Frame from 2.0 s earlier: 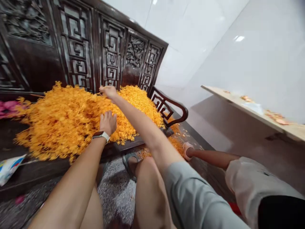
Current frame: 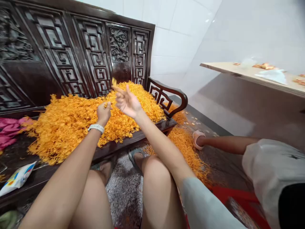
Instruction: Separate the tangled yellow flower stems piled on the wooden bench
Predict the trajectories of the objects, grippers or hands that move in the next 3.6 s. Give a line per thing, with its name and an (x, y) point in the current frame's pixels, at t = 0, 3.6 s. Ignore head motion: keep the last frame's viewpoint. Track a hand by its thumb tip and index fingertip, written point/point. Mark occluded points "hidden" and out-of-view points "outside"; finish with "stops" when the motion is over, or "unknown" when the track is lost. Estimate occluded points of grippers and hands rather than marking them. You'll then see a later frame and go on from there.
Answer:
yellow branched flower stem: (106, 105) (115, 105)
left hand: (109, 103)/(111, 109) (125, 106)/(123, 109)

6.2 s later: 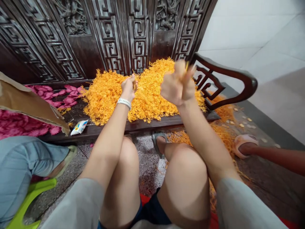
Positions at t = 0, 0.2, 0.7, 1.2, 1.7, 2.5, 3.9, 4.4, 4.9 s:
yellow branched flower stem: hidden (141, 77) (154, 80) (139, 72) (121, 63) (139, 67) (149, 89) (154, 87) (143, 84)
right hand: (158, 73)/(157, 87) (166, 67)/(160, 74) (161, 75)/(162, 81) (141, 109)/(142, 112) (169, 63)/(165, 63) (159, 73)/(163, 79) (155, 87)/(153, 86) (155, 86)/(159, 90) (148, 90)/(156, 95)

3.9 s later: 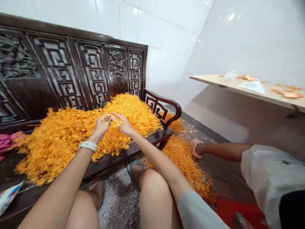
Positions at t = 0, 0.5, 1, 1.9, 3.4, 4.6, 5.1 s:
yellow branched flower stem: (108, 119) (113, 117) (102, 115) (86, 113) (106, 114) (106, 116) (102, 115)
left hand: (116, 116)/(113, 117) (114, 115)/(114, 116) (106, 114)/(107, 115) (93, 106)/(91, 109) (112, 113)/(112, 112) (115, 117)/(110, 114) (108, 118)/(104, 112)
right hand: (114, 117)/(112, 115) (113, 116)/(118, 119) (107, 121)/(115, 124) (107, 116)/(112, 118) (108, 117)/(110, 118) (107, 117)/(111, 119) (109, 120)/(105, 120)

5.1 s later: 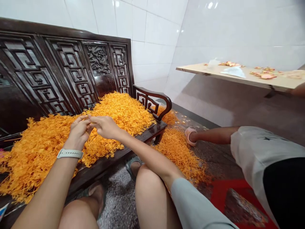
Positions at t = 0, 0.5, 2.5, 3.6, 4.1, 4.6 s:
yellow branched flower stem: (87, 120) (82, 125) (94, 126) (85, 116) (63, 113) hidden
left hand: (95, 121)/(89, 116) (85, 119)/(83, 121) (93, 120)/(89, 121) (76, 105)/(79, 113) (54, 99)/(63, 109) (108, 115)/(105, 122)
right hand: (96, 123)/(91, 124) (90, 113)/(94, 115) (92, 118)/(98, 122) (115, 108)/(111, 111) (97, 130)/(100, 129) (108, 107)/(113, 115)

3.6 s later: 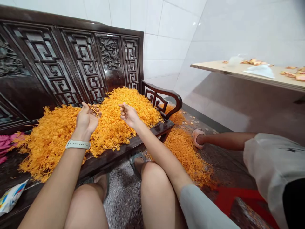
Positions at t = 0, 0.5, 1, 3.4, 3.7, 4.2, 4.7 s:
yellow branched flower stem: (94, 110) (74, 106) hidden hidden hidden hidden hidden
yellow branched flower stem: hidden hidden (127, 136) (118, 129) (117, 138) (110, 139) (105, 98)
left hand: (86, 99)/(89, 106) (67, 91)/(74, 102) (116, 111)/(112, 117) (118, 120)/(115, 123) (119, 110)/(116, 116) (119, 106)/(116, 112) (103, 99)/(106, 104)
right hand: (122, 104)/(119, 106) (104, 124)/(107, 124) (116, 102)/(121, 111) unknown

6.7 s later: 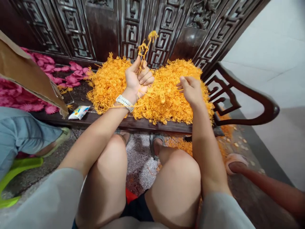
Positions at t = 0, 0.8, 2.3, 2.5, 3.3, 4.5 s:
yellow branched flower stem: (145, 52) (161, 70) (156, 103) (152, 103) (149, 108) (142, 115)
left hand: (132, 55)/(140, 65) (160, 64)/(156, 74) (175, 73)/(169, 86) (164, 70)/(162, 80) (181, 86)/(167, 92) (178, 104)/(169, 106)

